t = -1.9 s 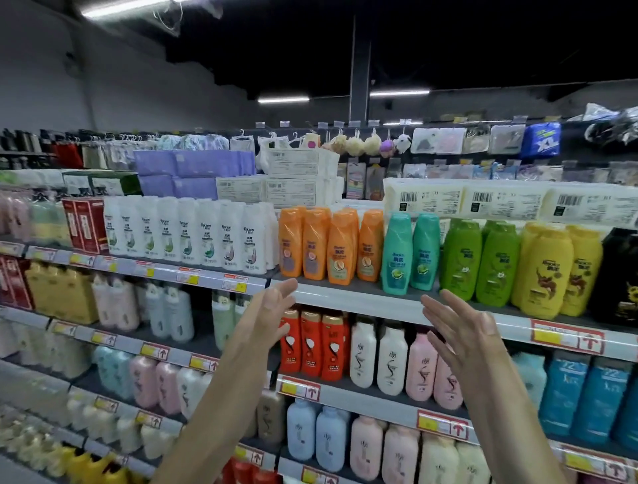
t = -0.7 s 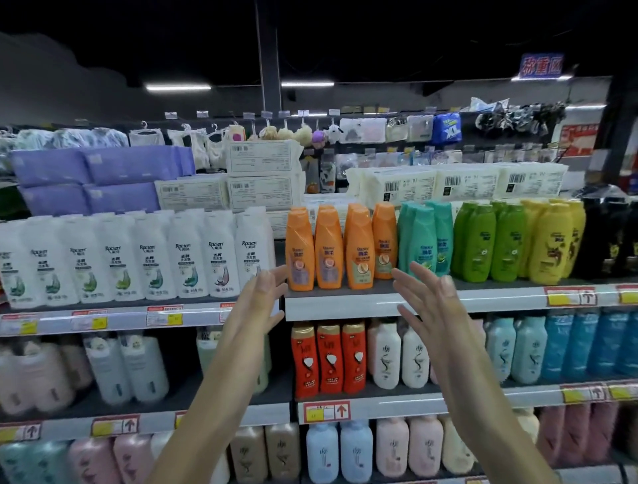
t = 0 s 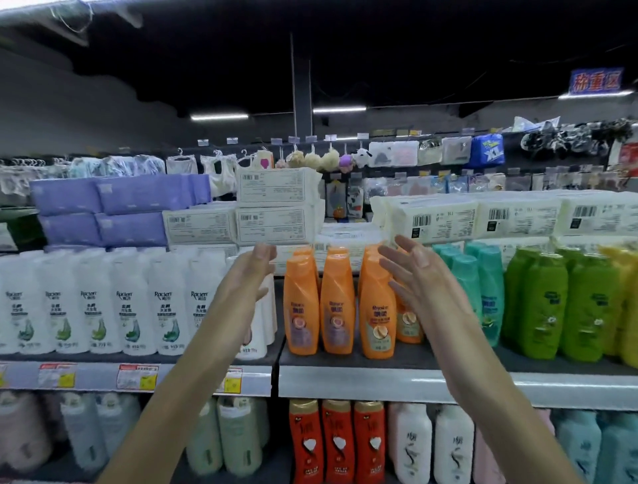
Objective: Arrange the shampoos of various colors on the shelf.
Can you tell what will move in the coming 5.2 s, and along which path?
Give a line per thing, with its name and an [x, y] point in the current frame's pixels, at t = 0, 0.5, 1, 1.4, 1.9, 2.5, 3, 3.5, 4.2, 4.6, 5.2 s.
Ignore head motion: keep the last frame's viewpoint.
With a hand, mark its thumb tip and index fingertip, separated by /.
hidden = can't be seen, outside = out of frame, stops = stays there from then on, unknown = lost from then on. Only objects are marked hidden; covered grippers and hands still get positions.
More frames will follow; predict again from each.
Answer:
orange shampoo bottle with purple label: [301, 305] [301, 305] [299, 305] [301, 306] [298, 309] [301, 320] stops
left hand: [260, 242]/[281, 242] [307, 262]/[305, 246] [308, 275]/[310, 253] [309, 274]/[313, 253] [308, 274]/[310, 254] [307, 227]/[310, 217] [308, 253]/[313, 246] [301, 255]/[310, 250] [290, 173]/[308, 187] [298, 208]/[323, 214] [346, 229]/[355, 224]
right hand: [407, 253]/[388, 234] [323, 253]/[321, 241] [320, 272]/[320, 260] [324, 276]/[319, 263] [322, 279]/[317, 267] [325, 224]/[321, 220] [330, 253]/[326, 246] [328, 253]/[324, 247] [345, 184]/[343, 189] [449, 224]/[418, 219] [471, 253]/[434, 242]

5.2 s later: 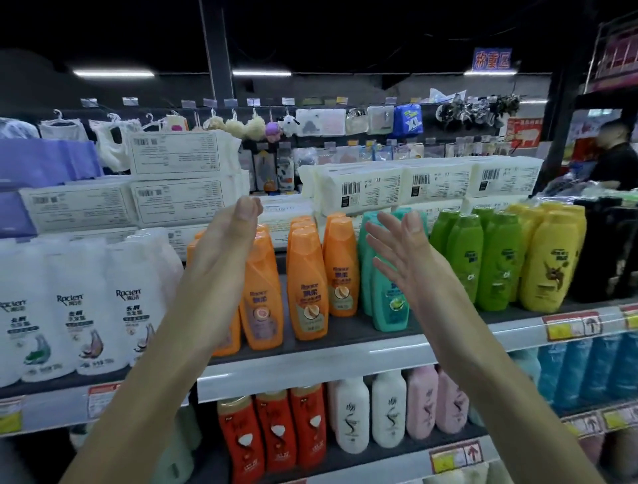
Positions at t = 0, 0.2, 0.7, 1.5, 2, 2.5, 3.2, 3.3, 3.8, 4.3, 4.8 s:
left hand: [247, 195]/[268, 191] [253, 194]/[267, 186] [243, 167]/[264, 170] [256, 187]/[270, 175] [303, 230]/[301, 209] [325, 233]/[306, 222] [319, 241]/[306, 223] [317, 240]/[304, 221] [323, 222]/[304, 214] [290, 199]/[287, 207] [315, 229]/[307, 218]
right hand: [402, 217]/[361, 208] [410, 213]/[370, 213] [381, 188]/[347, 196] [331, 181]/[324, 184] [339, 177]/[322, 178] [345, 166]/[326, 167] [302, 212]/[296, 209] [300, 219]/[294, 214] [302, 222]/[295, 220] [292, 225]/[287, 222] [303, 200]/[295, 199]

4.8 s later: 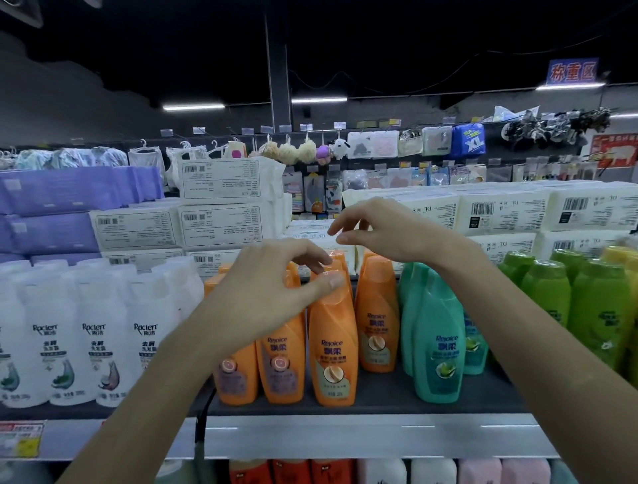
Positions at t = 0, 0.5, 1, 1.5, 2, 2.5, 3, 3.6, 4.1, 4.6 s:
orange shampoo bottle with coconut label: [378, 315] [378, 315] [378, 315] [378, 315] [378, 315] [378, 314] [381, 333] [383, 343] stops
orange shampoo bottle: hidden hidden hidden hidden hidden hidden hidden [373, 271] [365, 279] [363, 286]
left hand: [343, 275]/[335, 259] [350, 289]/[337, 263] [347, 259]/[329, 245] [319, 239]/[310, 244] [311, 214]/[313, 220] [334, 221]/[333, 224] [331, 223]/[333, 226] [327, 219]/[331, 223] [313, 216]/[320, 220] [324, 218]/[317, 230]
right hand: [336, 236]/[327, 233] [333, 255]/[324, 249] [330, 255]/[320, 250] [323, 254]/[313, 250] [365, 248]/[364, 243] [373, 272]/[366, 257] [376, 283]/[364, 267] [375, 233]/[362, 227] [366, 261]/[357, 253] [367, 262]/[355, 260]

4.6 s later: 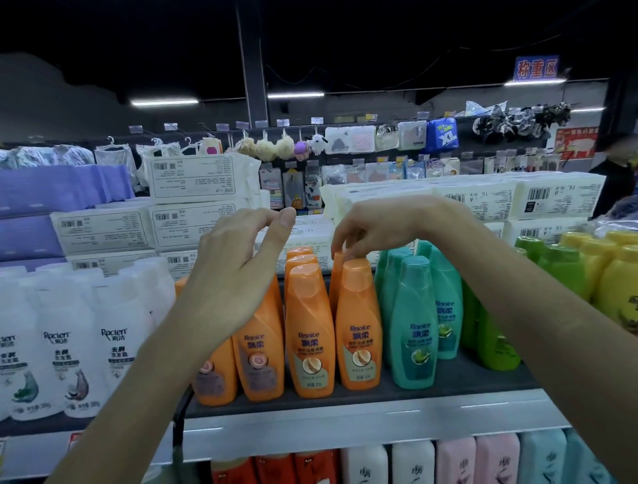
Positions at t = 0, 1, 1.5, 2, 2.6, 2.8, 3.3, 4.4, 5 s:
teal shampoo bottle: [447, 303] [447, 303] [452, 302] [447, 302] [447, 306] [447, 307] [460, 316] stops
left hand: [294, 212]/[290, 225] [412, 226]/[410, 227] [444, 270]/[430, 251] [452, 266]/[426, 251] [446, 266]/[422, 246] [447, 266]/[422, 247] [446, 266]/[423, 247] [399, 258]/[410, 247] [396, 260]/[411, 246]
right hand: [342, 256]/[331, 254] [512, 200]/[455, 208] [452, 255]/[443, 239] [435, 261]/[448, 240] [439, 264]/[436, 247] [441, 264]/[436, 247] [459, 270]/[444, 253] [442, 230]/[428, 221] [428, 247]/[414, 241]

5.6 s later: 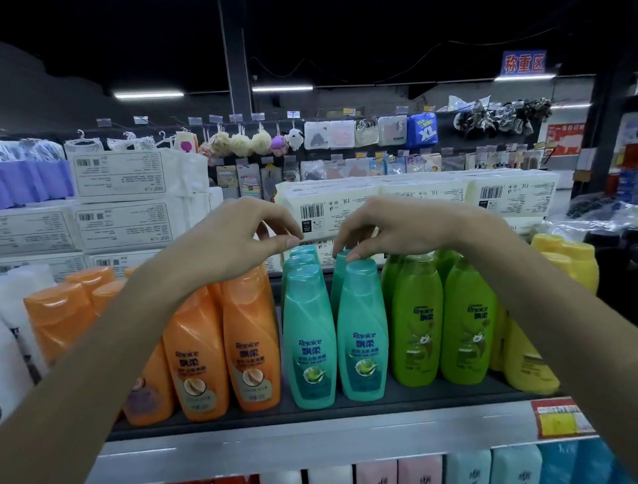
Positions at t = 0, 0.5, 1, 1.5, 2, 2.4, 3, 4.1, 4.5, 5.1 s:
left hand: [299, 239]/[307, 237] [304, 248]/[322, 245] [305, 249]/[326, 247] [304, 249]/[325, 245] [296, 251]/[321, 244] [297, 253]/[322, 247] [316, 226]/[331, 226] [447, 264]/[423, 252] [448, 276]/[420, 256] [448, 280]/[419, 258]
right hand: [345, 255]/[334, 250] [358, 225]/[342, 233] [402, 213]/[376, 223] [427, 216]/[399, 224] [442, 217]/[411, 226] [445, 222]/[413, 229] [462, 230]/[436, 229] [471, 269]/[458, 249] [475, 270]/[461, 252] [475, 270]/[458, 255]

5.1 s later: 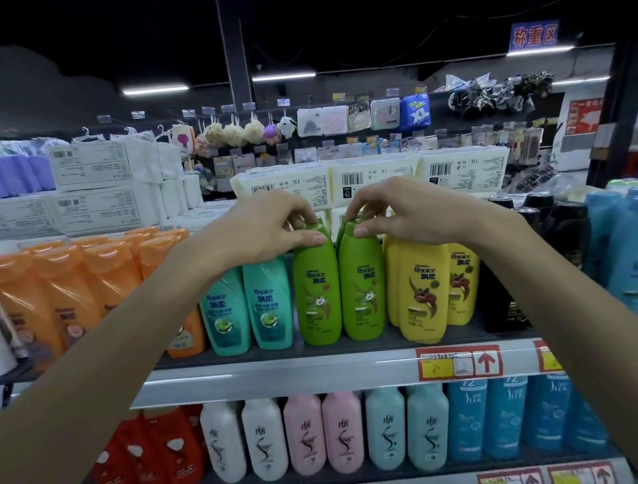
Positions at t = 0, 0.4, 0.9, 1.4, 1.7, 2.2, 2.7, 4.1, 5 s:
left hand: [328, 241]/[317, 225] [310, 196]/[312, 199] [309, 222]/[317, 215] [311, 223]/[317, 216] [316, 215]/[318, 219] [348, 178]/[348, 188] [363, 194]/[369, 178] [449, 227]/[434, 207] [449, 220]/[419, 209]
right hand: [352, 232]/[346, 220] [349, 205]/[347, 204] [352, 216]/[343, 213] [347, 216]/[342, 214] [346, 212]/[340, 212] [390, 156]/[380, 172] [502, 143]/[455, 169] [510, 150]/[477, 164] [472, 199]/[459, 196]

